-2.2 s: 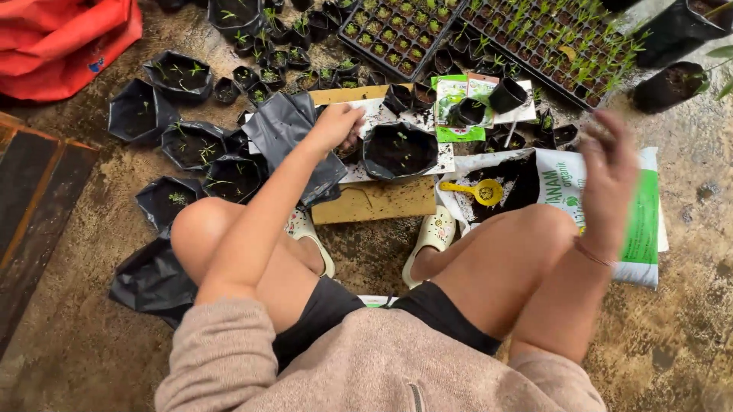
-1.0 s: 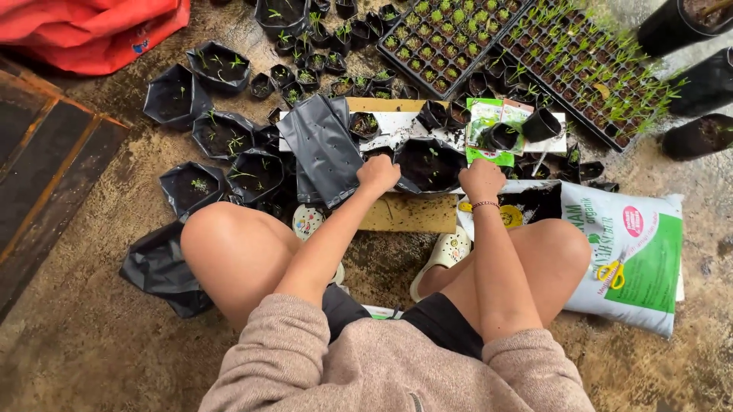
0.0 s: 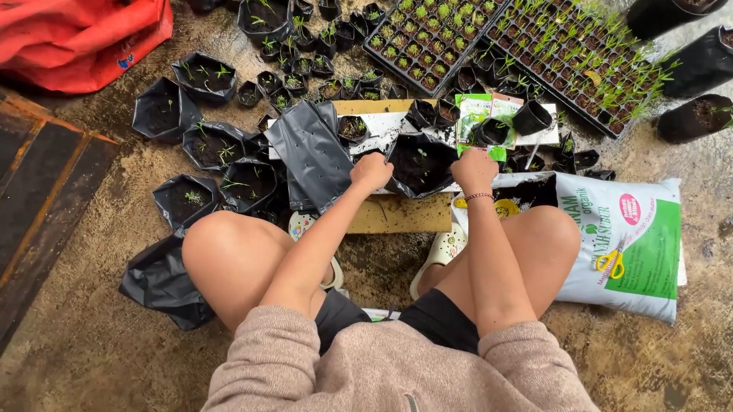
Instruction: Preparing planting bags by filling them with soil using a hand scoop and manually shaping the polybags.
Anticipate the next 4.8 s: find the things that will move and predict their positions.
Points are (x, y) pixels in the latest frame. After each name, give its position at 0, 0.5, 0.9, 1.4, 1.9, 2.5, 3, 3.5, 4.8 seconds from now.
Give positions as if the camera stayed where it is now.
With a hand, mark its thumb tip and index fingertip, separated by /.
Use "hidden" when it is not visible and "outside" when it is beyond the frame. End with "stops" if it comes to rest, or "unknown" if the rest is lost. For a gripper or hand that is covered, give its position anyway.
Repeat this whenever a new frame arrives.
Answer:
soil-filled black polybag with seedling: (421, 164) (427, 160) (414, 144) (371, 114) (262, 49) (188, 13) (197, 16) (212, 35) (202, 23)
left hand: (387, 165)/(384, 178) (389, 161)/(384, 173) (372, 143)/(367, 159) (322, 111)/(317, 127) (213, 43)/(221, 56) outside/(146, 11) (163, 5)/(165, 7) (184, 27)/(177, 29) (230, 6)/outside
right hand: (463, 166)/(463, 168) (469, 158)/(467, 161) (463, 142)/(461, 147) (422, 109)/(423, 116) (298, 40)/(306, 47) (212, 11)/(218, 20) (214, 15)/(214, 24) (230, 25)/(233, 31) (336, 50)/(332, 47)

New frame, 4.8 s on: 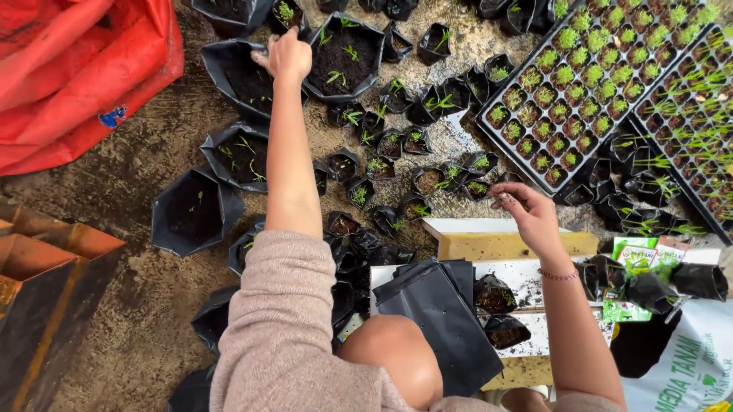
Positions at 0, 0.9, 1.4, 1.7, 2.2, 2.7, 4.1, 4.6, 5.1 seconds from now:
small black seedling bag with green plant: (286, 16) (526, 121) (617, 267) (634, 334) (590, 340) (570, 325) (560, 323) stops
left hand: (297, 49)/(296, 28) (486, 134)/(482, 149) (595, 305)/(592, 303) (634, 376)/(625, 372) (583, 351)/(570, 356) (558, 345)/(543, 323) (469, 341)/(453, 326) (471, 345)/(451, 344) (462, 325)/(445, 324)
right hand: (503, 199)/(493, 189) (564, 219)/(552, 194) (626, 258)/(614, 242) (639, 316)/(628, 301) (600, 339)/(597, 330) (588, 349)/(582, 322) (471, 342)/(479, 340) (478, 357)/(479, 359) (470, 356)/(473, 358)

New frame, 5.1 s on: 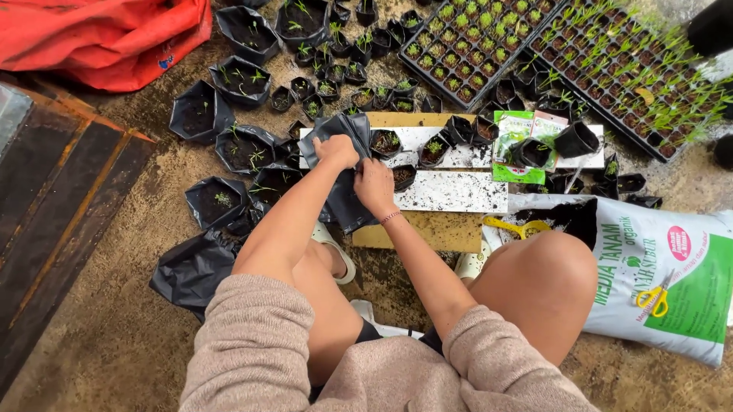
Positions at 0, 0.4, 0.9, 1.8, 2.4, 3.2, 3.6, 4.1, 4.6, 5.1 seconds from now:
empty black polybag: (344, 174) (342, 177) (338, 173) (339, 168) (334, 161) (334, 165) (338, 166) (333, 164) (364, 79) (493, 147)
left hand: (356, 155)/(347, 159) (346, 153)/(342, 158) (336, 162)/(334, 168) (329, 164)/(328, 175) (373, 184)/(350, 195) (346, 177)/(340, 182) (333, 178)/(327, 186) (316, 141)/(309, 146) (371, 140)/(366, 148) (457, 213)/(454, 214)
right hand: (359, 172)/(361, 174) (367, 174)/(352, 162) (363, 174)/(351, 160) (357, 174)/(351, 163) (384, 195)/(374, 186) (372, 215)/(359, 198) (346, 199)/(353, 181) (343, 206)/(341, 183) (390, 159)/(380, 159) (528, 133)/(527, 140)

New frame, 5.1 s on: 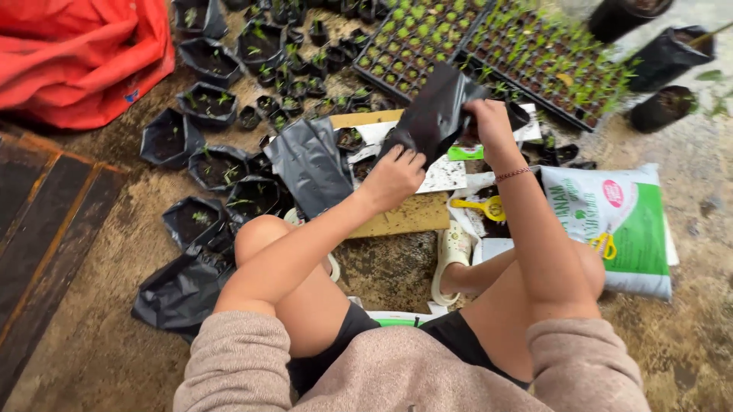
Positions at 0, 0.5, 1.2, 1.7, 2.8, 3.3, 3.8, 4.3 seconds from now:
empty black polybag: (435, 112) (438, 146) (417, 111) (420, 127) (424, 140) (425, 109) (432, 124) (416, 123)
left hand: (416, 174)/(413, 176) (445, 138)/(430, 146) (352, 117)/(356, 116) (385, 138)/(385, 119) (405, 152)/(403, 147) (364, 126)/(368, 126) (394, 137)/(393, 126) (371, 111)/(366, 109)
right hand: (465, 103)/(466, 110) (436, 170)/(442, 150) (465, 127)/(459, 123) (450, 140)/(448, 118) (431, 142)/(432, 146) (474, 119)/(484, 118) (462, 131)/(464, 117) (468, 139)/(472, 127)

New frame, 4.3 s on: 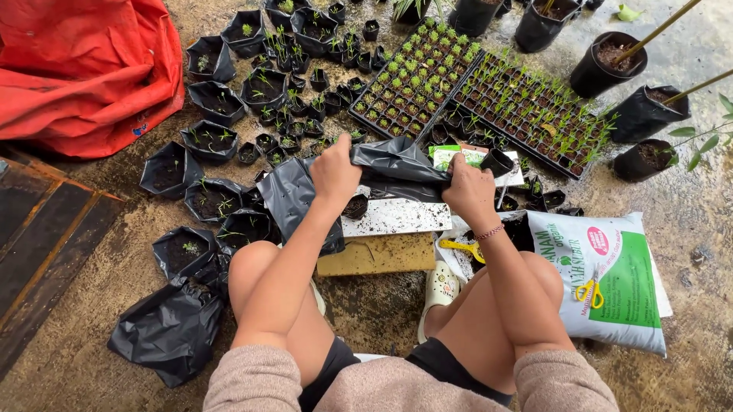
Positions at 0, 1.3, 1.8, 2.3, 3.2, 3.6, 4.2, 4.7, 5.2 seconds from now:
empty black polybag: (399, 168) (408, 135) (418, 127) (422, 152) (420, 180) (410, 181) (399, 165) (402, 160) (420, 166)
left hand: (356, 157)/(351, 154) (372, 153)/(365, 157) (358, 156)/(351, 146) (372, 151)/(373, 162) (377, 169)/(377, 159) (365, 157)/(364, 151) (353, 150)/(353, 146) (350, 149)/(349, 146) (369, 158)/(367, 164)
right hand: (449, 185)/(452, 174) (456, 156)/(464, 155) (468, 166)/(474, 156) (466, 148)/(467, 150) (464, 165)/(459, 160) (450, 179)/(457, 145) (442, 167)/(451, 160) (460, 158)/(462, 154) (473, 150)/(475, 151)

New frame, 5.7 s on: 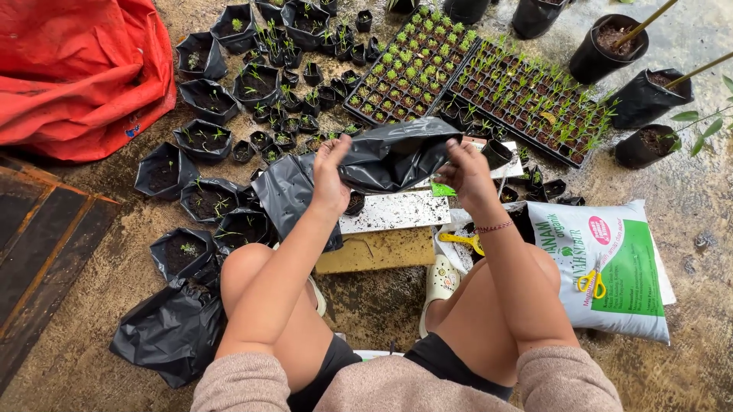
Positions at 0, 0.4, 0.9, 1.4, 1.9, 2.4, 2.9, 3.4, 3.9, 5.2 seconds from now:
empty black polybag: (396, 156) (409, 162) (403, 145) (389, 173) (391, 168) (395, 166) (399, 179) (373, 182) (386, 184) (397, 210)
left hand: (342, 141)/(339, 148) (387, 180)/(372, 139) (331, 161)/(341, 135) (348, 167)/(352, 152) (346, 159)/(347, 150) (339, 175)/(333, 140) (379, 200)/(393, 192) (373, 217)/(368, 185) (391, 224)/(358, 203) (386, 233)/(376, 237)
right hand: (450, 143)/(450, 146) (431, 167)/(434, 144) (469, 151)/(465, 139) (429, 173)/(435, 133) (442, 161)/(447, 137) (452, 159)/(446, 145) (434, 170)/(421, 158) (379, 221)/(370, 221) (411, 214)/(411, 218) (413, 226)/(408, 228)

